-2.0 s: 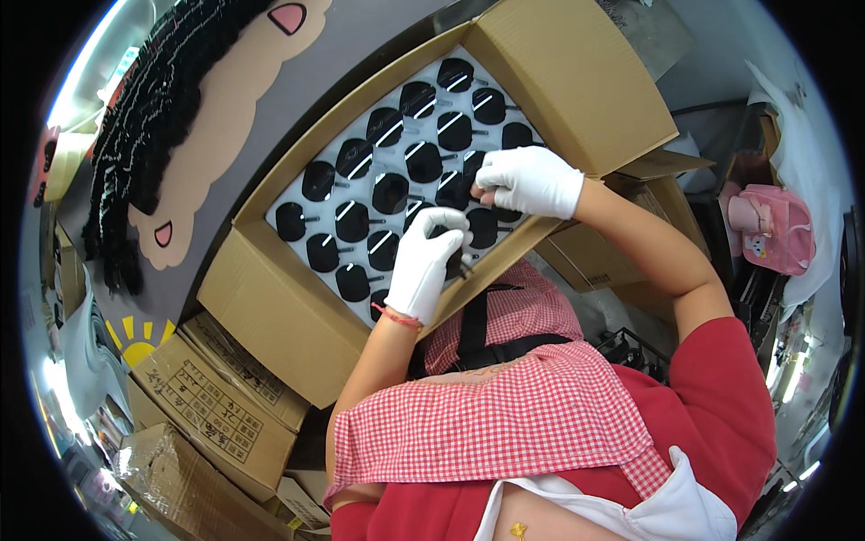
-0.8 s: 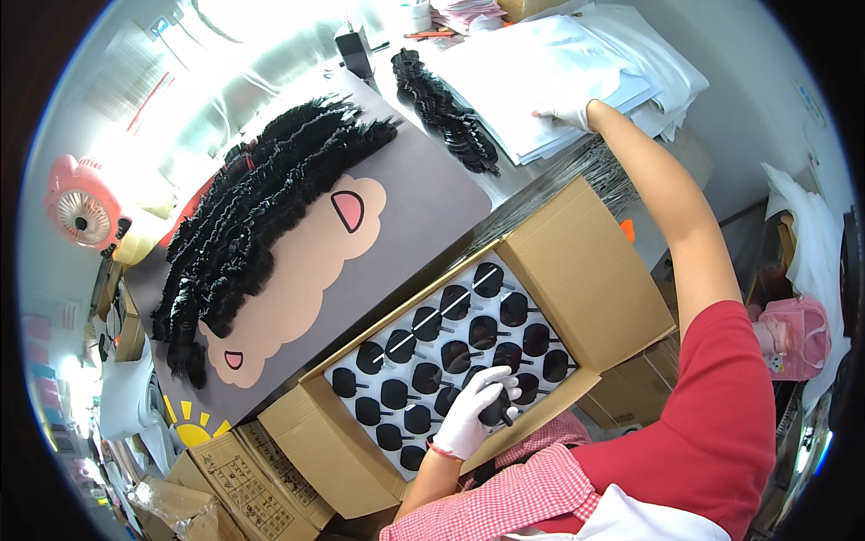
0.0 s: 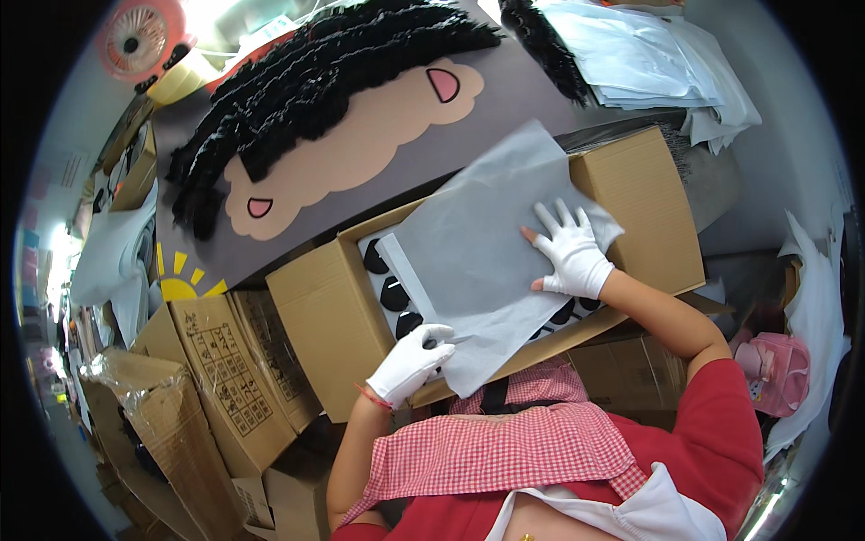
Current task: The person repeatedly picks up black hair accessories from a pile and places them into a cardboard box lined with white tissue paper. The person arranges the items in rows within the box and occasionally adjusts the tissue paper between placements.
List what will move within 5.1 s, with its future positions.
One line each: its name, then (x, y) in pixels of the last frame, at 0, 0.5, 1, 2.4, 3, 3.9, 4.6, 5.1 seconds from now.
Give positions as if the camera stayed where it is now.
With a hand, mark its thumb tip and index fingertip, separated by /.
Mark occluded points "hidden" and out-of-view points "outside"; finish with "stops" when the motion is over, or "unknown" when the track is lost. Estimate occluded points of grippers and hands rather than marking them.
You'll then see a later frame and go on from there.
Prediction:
white tissue sheet: (489, 250) (480, 284) stops
stack of black pieces: (435, 346) (433, 300) (446, 303) hidden hidden hidden hidden hidden
stack of black pieces: hidden hidden hidden (261, 158) (260, 159) (297, 218) (450, 356) (449, 355)
left hand: (453, 348)/(450, 332) (435, 278)/(411, 252) (437, 286)/(428, 268) (299, 189)/(249, 181) (278, 167)/(253, 163) (307, 214)/(271, 207) (442, 331)/(439, 302) (433, 320)/(445, 308)
right hand: (536, 285)/(526, 231) (485, 266)/(476, 217) (459, 313)/(465, 306) (340, 155)/(334, 135) (260, 149)/(262, 131) (307, 186)/(315, 179) (458, 317)/(464, 312) (532, 255)/(538, 249)

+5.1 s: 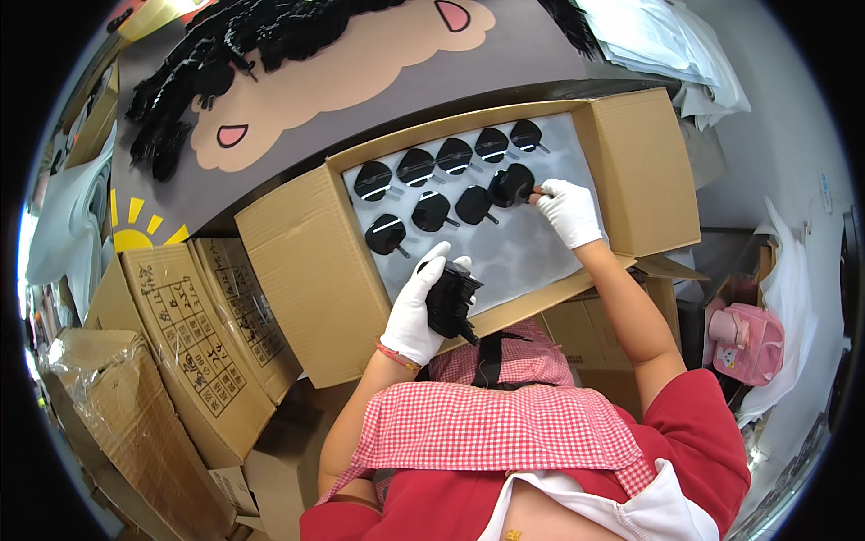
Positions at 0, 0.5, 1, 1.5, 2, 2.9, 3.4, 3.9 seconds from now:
stack of black pieces: (451, 300) (444, 284) (479, 269) (460, 317) (429, 346) (482, 304) (360, 368) (420, 353)
left hand: (433, 259)/(444, 248) (422, 246)/(428, 242) (457, 237)/(458, 216) (468, 304)/(446, 265) (412, 300)/(427, 292) (511, 303)/(488, 266) (316, 332)/(339, 304) (407, 311)/(417, 286)
right hand: (531, 198)/(537, 193) (586, 153)/(590, 153) (558, 166)/(563, 148) (482, 309)/(486, 300) (517, 249)/(521, 243) (508, 323)/(514, 311) (472, 315)/(476, 304) (586, 259)/(590, 256)

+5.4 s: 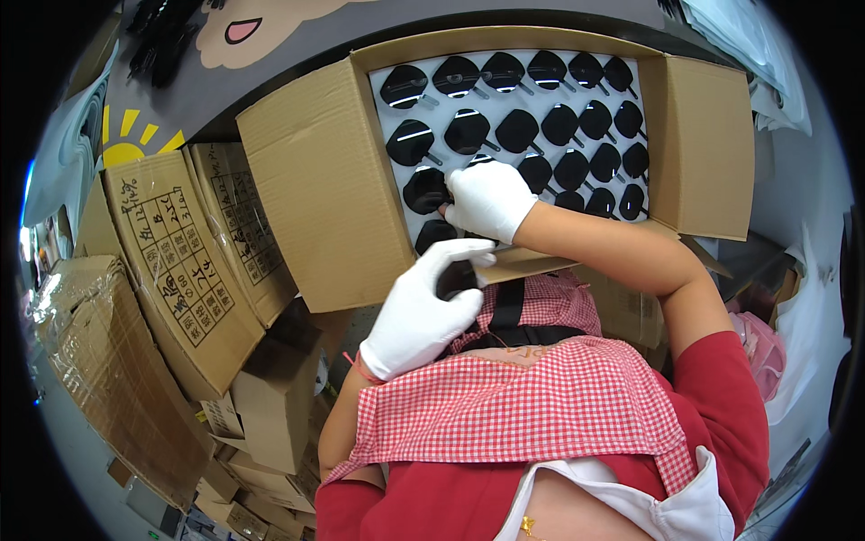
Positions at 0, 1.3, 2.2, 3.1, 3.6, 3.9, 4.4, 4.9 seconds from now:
white tissue sheet: hidden (729, 7) (548, 124) (524, 147) stops
stack of black pieces: (457, 280) (547, 203) (475, 222) (500, 172) (463, 199) (468, 195) (477, 155) (478, 208)
left hand: (475, 296)/(490, 248) (523, 152)/(546, 144) (481, 184)/(484, 147) (490, 130)/(482, 113) (465, 165)/(432, 135) (464, 156)/(428, 133) (467, 111)/(445, 96) (488, 179)/(471, 148)
right hand: (450, 211)/(464, 199) (700, 16)/(701, 14) (533, 209)/(531, 171) (519, 177)/(524, 162) (449, 123)/(455, 120) (539, 93)/(546, 85) (625, 106)/(641, 89) (498, 204)/(502, 195)

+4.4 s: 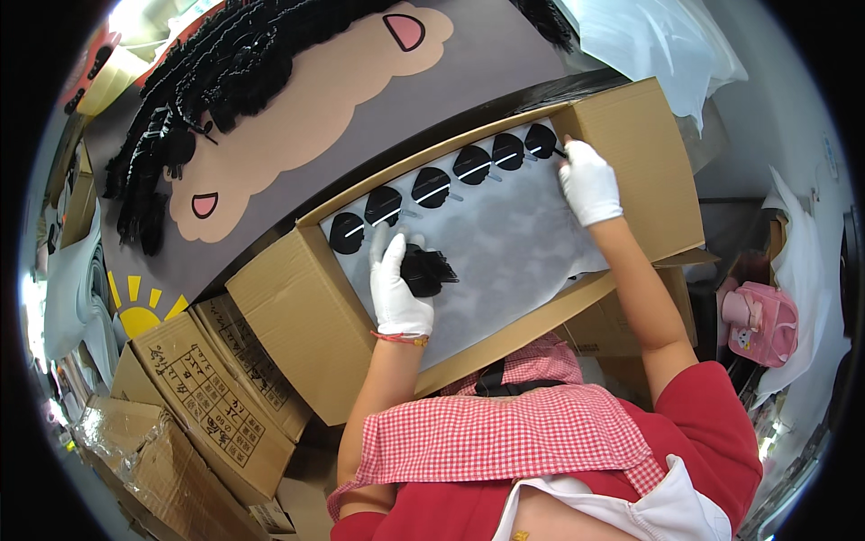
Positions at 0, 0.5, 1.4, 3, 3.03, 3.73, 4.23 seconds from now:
stack of black pieces: (426, 270) (438, 316) (447, 323) (467, 328) (471, 328) (427, 349) (519, 289)
left hand: (405, 238)/(386, 223) (437, 293)/(419, 266) (433, 292)/(425, 274) (467, 312)/(456, 284) (474, 311)/(460, 282) (382, 340)/(362, 313) (450, 344)/(451, 328)
right hand: (548, 166)/(560, 142) (453, 309)/(457, 297) (567, 189)/(572, 186) (587, 227)/(594, 223) (590, 226)/(597, 222) (453, 356)/(457, 346) (541, 296)/(543, 289)

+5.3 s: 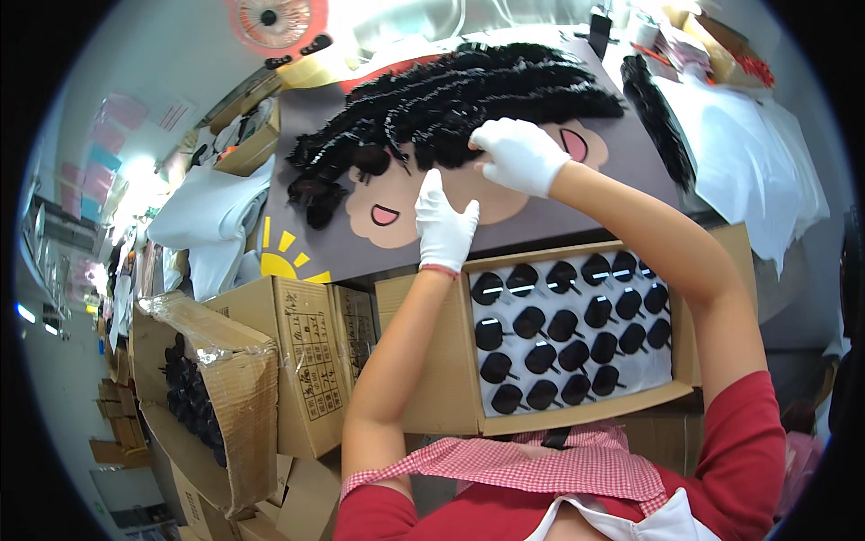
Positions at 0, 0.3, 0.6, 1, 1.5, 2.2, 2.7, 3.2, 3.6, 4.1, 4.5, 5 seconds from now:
white tissue sheet: (737, 156) (737, 156) (737, 156) (737, 156) (737, 156) (737, 156) (737, 156) (750, 182) (750, 183) (729, 173) (621, 264) (574, 330)
stack of black pieces: (446, 146) (445, 145) (445, 145) (440, 160) (516, 295) (588, 379) (642, 367) (594, 390) (605, 389) (591, 364) (516, 377) (535, 362)
left hand: (473, 205)/(432, 172) (452, 176)/(416, 152) (441, 181)/(412, 152) (446, 179)/(410, 159) (496, 287)/(494, 254) (587, 347)/(597, 333) (633, 352)/(643, 330) (604, 370)/(608, 379) (618, 375)/(620, 390) (577, 332)/(604, 332) (484, 343)/(518, 322) (530, 324)/(537, 316)
right hand: (482, 164)/(478, 148) (466, 129)/(457, 121) (431, 139)/(440, 111) (423, 143)/(431, 137) (529, 272)/(537, 271) (662, 378)/(665, 376) (642, 392)/(657, 385) (701, 198)/(706, 192) (703, 202)/(704, 203) (768, 128)/(739, 110) (600, 387)/(601, 373) (583, 330)/(589, 285)

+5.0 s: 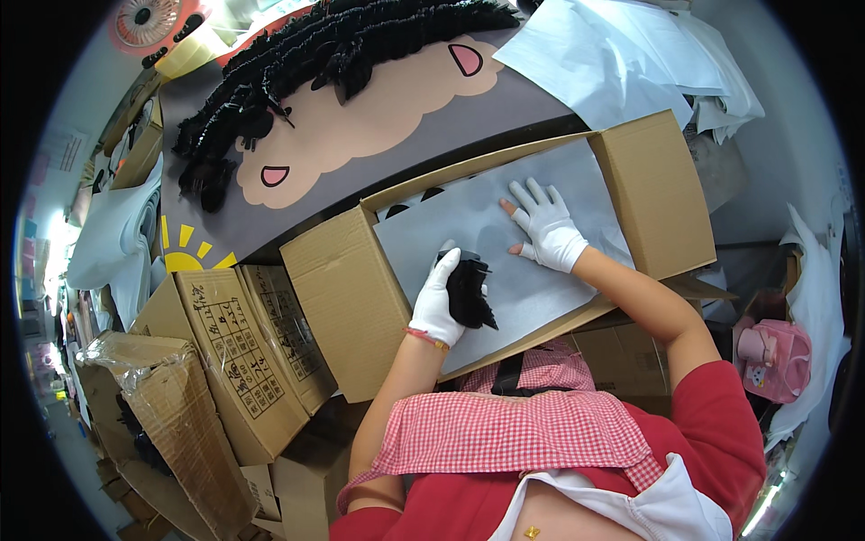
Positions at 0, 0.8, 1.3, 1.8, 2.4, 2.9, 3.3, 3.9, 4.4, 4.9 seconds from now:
stack of black pieces: (468, 291) (461, 311) (464, 302) (494, 277) (464, 334) (473, 321) (493, 307) (466, 363) (462, 351) (512, 317)
left hand: (452, 252)/(458, 244) (459, 279)/(436, 251) (448, 260)/(433, 251) (469, 234)/(480, 225) (448, 297)/(458, 287) (448, 279)/(468, 274) (468, 268)/(481, 268) (455, 324)/(459, 309) (444, 310)/(464, 306) (524, 297)/(510, 264)
right hand: (513, 248)/(507, 201) (458, 259)/(465, 255) (531, 192)/(538, 188) (558, 206)/(571, 180) (454, 287)/(459, 280) (562, 226)/(567, 218) (589, 221)/(596, 221) (473, 316)/(480, 305) (565, 270)/(569, 265) (581, 273)/(583, 272)

